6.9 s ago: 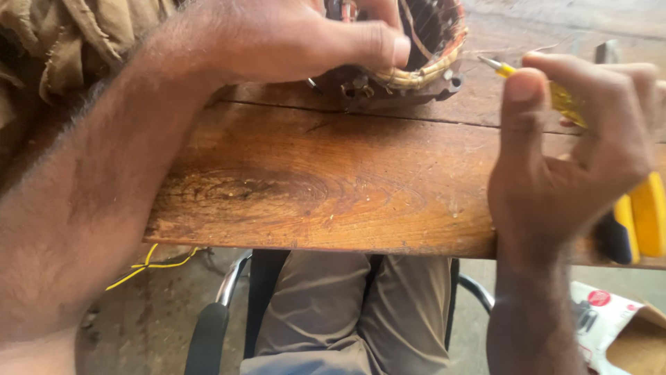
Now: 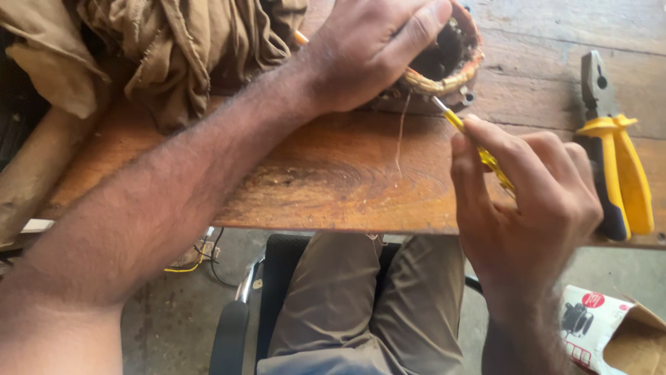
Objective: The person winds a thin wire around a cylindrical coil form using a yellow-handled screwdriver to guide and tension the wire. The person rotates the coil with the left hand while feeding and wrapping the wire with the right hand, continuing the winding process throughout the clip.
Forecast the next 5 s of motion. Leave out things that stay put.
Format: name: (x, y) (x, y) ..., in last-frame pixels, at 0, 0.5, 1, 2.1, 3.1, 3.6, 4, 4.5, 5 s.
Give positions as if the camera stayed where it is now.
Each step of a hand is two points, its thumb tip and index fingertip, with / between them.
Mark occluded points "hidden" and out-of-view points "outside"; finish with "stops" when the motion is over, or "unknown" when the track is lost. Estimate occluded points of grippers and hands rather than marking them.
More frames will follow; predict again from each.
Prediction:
cylindrical motor stator coil: (437, 57) (441, 64) (443, 61) (447, 56) (438, 57) (434, 58) (456, 62) (457, 66) (450, 62)
yellow tester screwdriver: (481, 152) (433, 109) (428, 212) (482, 117) (514, 152) (530, 171) (521, 152) (507, 159) (501, 154)
thin winding wire: (399, 156) (399, 156) (399, 156) (406, 170) (359, 183) (393, 173) (424, 189) (418, 188) hidden
left hand: (432, 14)/(439, 23) (438, 22)/(448, 24) (430, 9)/(432, 19) (430, 19)/(433, 30) (427, 15)/(423, 32) (401, 117)/(410, 79) (452, 128)/(436, 106) (448, 116)/(434, 97) (442, 113)/(442, 89)
right hand: (467, 147)/(480, 133) (442, 123)/(451, 109) (413, 155)/(444, 180) (430, 95)/(458, 113) (304, 361)/(329, 349) (507, 171)/(521, 151) (514, 151)/(506, 137) (502, 162)/(492, 150) (481, 137)/(483, 135)

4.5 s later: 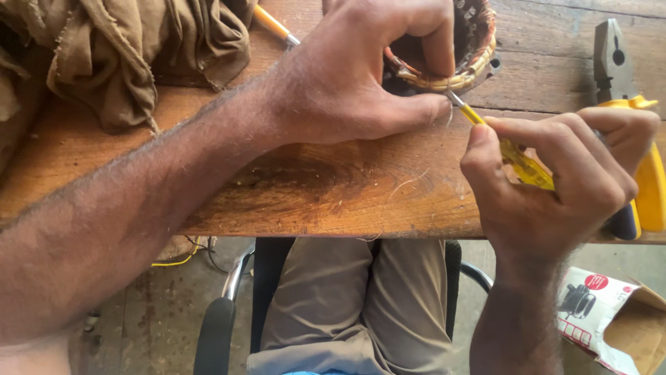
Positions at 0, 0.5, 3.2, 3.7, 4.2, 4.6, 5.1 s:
cylindrical motor stator coil: (447, 44) (438, 39) (389, 66) (412, 53) (419, 55) (424, 56) (429, 57)
yellow tester screwdriver: (506, 149) (498, 144) (399, 56) (354, 165) (525, 176) stops
thin winding wire: (404, 184) hidden (349, 174) (373, 148) (449, 179) (446, 182) (443, 185)
left hand: (437, 102)/(422, 81) (430, 100)/(429, 72) outside/(390, 34) (398, 1)/(372, 26) (394, 95)/(380, 63) unknown
right hand: (500, 152)/(489, 138) (476, 125)/(479, 122) outside/(412, 11) (278, 248)/(258, 211) (649, 199)/(632, 122) (652, 186)/(629, 121) (649, 192)/(608, 127)

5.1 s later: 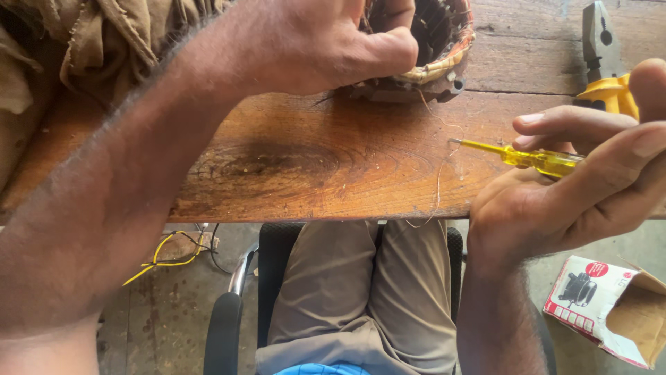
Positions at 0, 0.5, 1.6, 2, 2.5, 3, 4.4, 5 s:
cylindrical motor stator coil: (425, 44) (415, 43) (414, 39) (413, 37) (413, 36) (417, 30) stops
yellow tester screwdriver: (520, 157) (514, 173) (452, 118) (538, 166) (618, 211) outside (469, 120) (470, 113)
thin winding wire: (442, 165) (447, 142) (413, 113) (402, 162) (472, 162) (524, 162) (327, 173) (327, 173)
left hand: (407, 54)/(385, 34) (391, 50)/(385, 38) (389, 42)/(390, 36) (386, 49)/(380, 43) (402, 75)/(405, 54) (390, 146)/(388, 142) (382, 100)/(393, 60) (385, 98)/(399, 64)
right hand: (639, 160)/(599, 103) (660, 177)/(623, 110) (442, 115)/(463, 97) (610, 70)/(610, 46) outside outside/(636, 238) (452, 112)/(458, 91) (448, 106)/(455, 85)

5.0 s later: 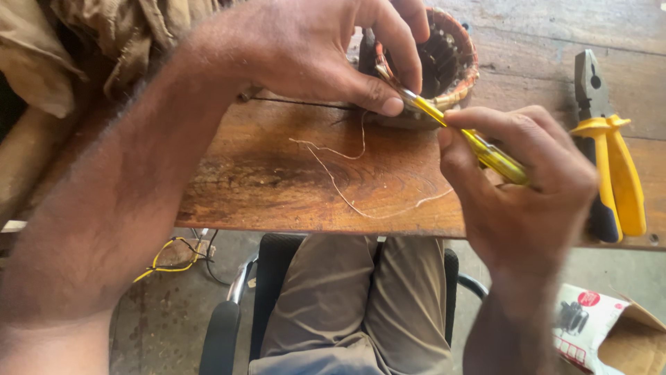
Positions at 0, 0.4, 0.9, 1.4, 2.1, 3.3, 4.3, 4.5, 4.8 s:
yellow tester screwdriver: (471, 141) (472, 154) (485, 138) (474, 141) (450, 155) (416, 120) (436, 146) (432, 142) (467, 118)
thin winding wire: (336, 187) (336, 187) (336, 187) (336, 187) (336, 187) (342, 191) (347, 184) (343, 183) (358, 185)
left hand: (393, 122)/(408, 92) (388, 103)/(399, 79) (391, 103)/(406, 82) (391, 102)/(412, 81) (390, 94)/(400, 82) (390, 106)/(401, 67) (393, 104)/(406, 74) (396, 107)/(407, 77) (397, 112)/(408, 80)
right hand: (451, 133)/(459, 115) (458, 144)/(464, 130) (464, 129)/(468, 107) (451, 133)/(456, 111) (436, 145)/(447, 124) (422, 147)/(417, 120) (425, 131)/(437, 107) (429, 129)/(444, 108) (431, 115)/(445, 90)

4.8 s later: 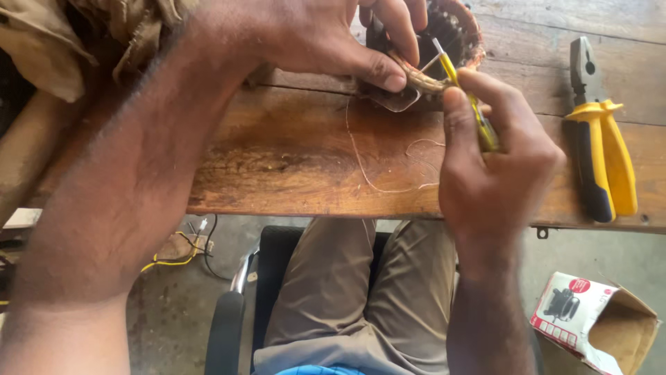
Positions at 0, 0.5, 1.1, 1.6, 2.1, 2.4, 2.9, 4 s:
yellow tester screwdriver: (468, 102) (514, 56) (496, 112) (517, 107) (524, 133) (508, 138) (505, 137) (487, 105)
thin winding wire: (362, 170) (380, 167) (379, 161) (379, 164) (380, 170) (380, 168) (383, 166) (390, 163)
left hand: (399, 98)/(410, 68) (396, 94)/(409, 66) (398, 104)/(413, 68) (423, 97)/(411, 66) (435, 58)/(420, 52) (428, 48)/(414, 44) (425, 64)/(406, 49) outside/(457, 14)
right hand: (433, 101)/(447, 75) (519, 81)/(526, 64) (552, 74)/(554, 63) (519, 125)/(522, 96) (510, 149)/(533, 120) (496, 140)/(527, 117) (484, 143)/(511, 124) (473, 111)/(455, 115)

